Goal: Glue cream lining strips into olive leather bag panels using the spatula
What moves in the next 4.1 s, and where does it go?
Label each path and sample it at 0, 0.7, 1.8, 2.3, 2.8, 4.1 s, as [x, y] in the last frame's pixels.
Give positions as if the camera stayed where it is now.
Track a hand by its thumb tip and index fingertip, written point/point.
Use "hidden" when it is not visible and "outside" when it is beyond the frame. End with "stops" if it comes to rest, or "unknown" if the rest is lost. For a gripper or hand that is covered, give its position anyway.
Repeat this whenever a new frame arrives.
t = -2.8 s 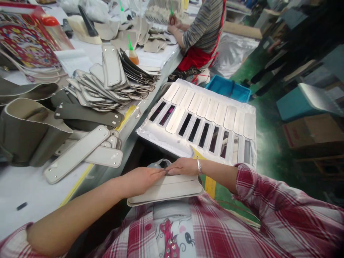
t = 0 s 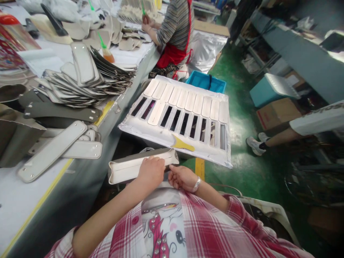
olive leather bag with cream bottom lining: [142, 167] [142, 164] [142, 162] [136, 163] [140, 165] [146, 165]
left hand: [164, 165]/[163, 168] [144, 169]/[142, 172] [120, 174]/[119, 178] [106, 181]/[106, 181] [108, 181]/[110, 173] [172, 169]/[167, 147]
right hand: [170, 165]/[169, 179] [156, 168]/[151, 181] [138, 170]/[131, 185] [124, 174]/[116, 190] [115, 177]/[111, 198] [185, 151]/[184, 142]

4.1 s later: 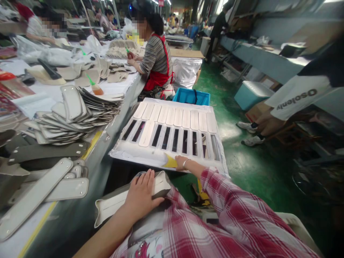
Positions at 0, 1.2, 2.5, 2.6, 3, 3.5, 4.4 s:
yellow plastic spatula: [171, 162] [169, 172] [168, 162] [168, 163] [168, 163] [169, 167] [177, 176]
left hand: [161, 198]/[153, 173] [156, 179]/[161, 173] [153, 167]/[158, 177] [154, 167]/[157, 178] [157, 171]/[162, 178] [157, 175]/[160, 181] [158, 171]/[162, 170]
right hand: [177, 171]/[175, 161] [161, 165]/[166, 170] [154, 165]/[161, 168] [154, 166]/[161, 168] [153, 168]/[161, 170] [153, 170]/[160, 173] [168, 166]/[173, 172]

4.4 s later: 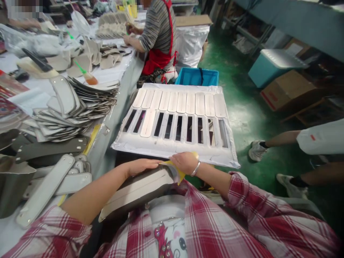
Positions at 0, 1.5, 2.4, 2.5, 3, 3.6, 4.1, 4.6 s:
olive leather bag with cream bottom lining: [138, 191] [143, 189] [136, 192] [135, 193] [133, 193] [133, 192] [131, 188] [129, 187]
yellow plastic spatula: [181, 168] [191, 165] [192, 185] [196, 198] [184, 195] [181, 187] [178, 185] [177, 184]
left hand: [159, 164]/[164, 162] [164, 172]/[166, 162] [173, 191]/[165, 161] [171, 188]/[167, 160] [166, 188]/[166, 160] [163, 190]/[166, 161] [164, 196]/[166, 163] [167, 190]/[166, 161]
right hand: [170, 158]/[176, 163] [177, 159]/[182, 162] [186, 179]/[188, 182] [189, 192]/[190, 191] [177, 197]/[175, 188] [173, 187]/[174, 184] [170, 184]/[171, 182] [168, 182]/[168, 180]

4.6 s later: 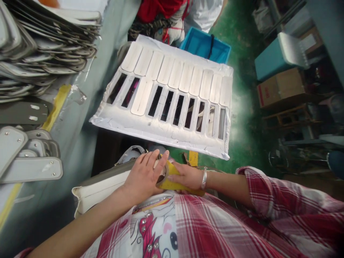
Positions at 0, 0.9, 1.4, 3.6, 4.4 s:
olive leather bag with cream bottom lining: [118, 183] [118, 187] [122, 192] [115, 199] [102, 200]
yellow plastic spatula: [177, 180] [180, 185] [201, 191] hidden [79, 170]
left hand: [165, 186]/[168, 153] [162, 195]/[164, 154] [159, 197]/[156, 161] [152, 205]/[145, 173] [4, 211]/[42, 199]
right hand: [168, 178]/[166, 174] [164, 182]/[168, 185] [187, 187]/[186, 187] unknown

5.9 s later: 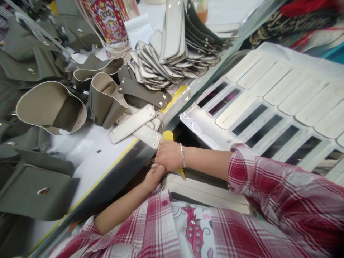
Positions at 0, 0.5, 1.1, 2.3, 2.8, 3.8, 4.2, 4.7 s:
olive leather bag with cream bottom lining: [204, 192] [208, 193] [202, 196] [197, 204] [196, 212] [201, 208] [207, 199] [207, 197]
yellow plastic spatula: [173, 152] [180, 158] [222, 175] [167, 229] [176, 232] [158, 213] [162, 210] [165, 208]
left hand: [162, 166]/[168, 173] [177, 175]/[179, 170] [159, 167]/[173, 168] [151, 172]/[171, 173] [146, 177]/[166, 174] [148, 175]/[167, 171] [159, 171]/[172, 168] [162, 171]/[173, 169]
right hand: [158, 168]/[163, 163] [159, 167]/[168, 163] [198, 162]/[211, 164] [165, 215]/[167, 221] [174, 215]/[174, 221] [161, 204]/[157, 213] [163, 205]/[161, 213] [166, 203]/[162, 214]

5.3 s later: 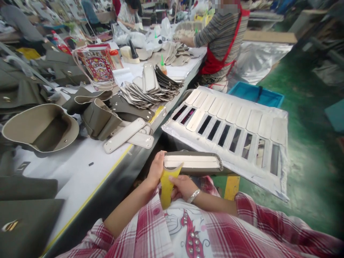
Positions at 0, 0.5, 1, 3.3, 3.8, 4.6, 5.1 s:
olive leather bag with cream bottom lining: [192, 163] [192, 165] [201, 158] [200, 166] [200, 166] [200, 166] hidden
yellow plastic spatula: [168, 183] [167, 187] [167, 186] hidden [246, 172] [242, 174] [242, 174]
studded cream and olive base panel: [124, 135] [124, 135] [124, 135] [124, 135] [129, 132] [190, 178] [181, 167]
left hand: [162, 152]/[168, 155] [174, 157]/[170, 151] [181, 155]/[175, 153] [146, 141]/[144, 134] [128, 142]/[131, 131] [172, 186]/[183, 173] [168, 163]/[164, 159]
right hand: [169, 178]/[166, 183] [169, 177]/[168, 182] [173, 175]/[174, 183] unknown

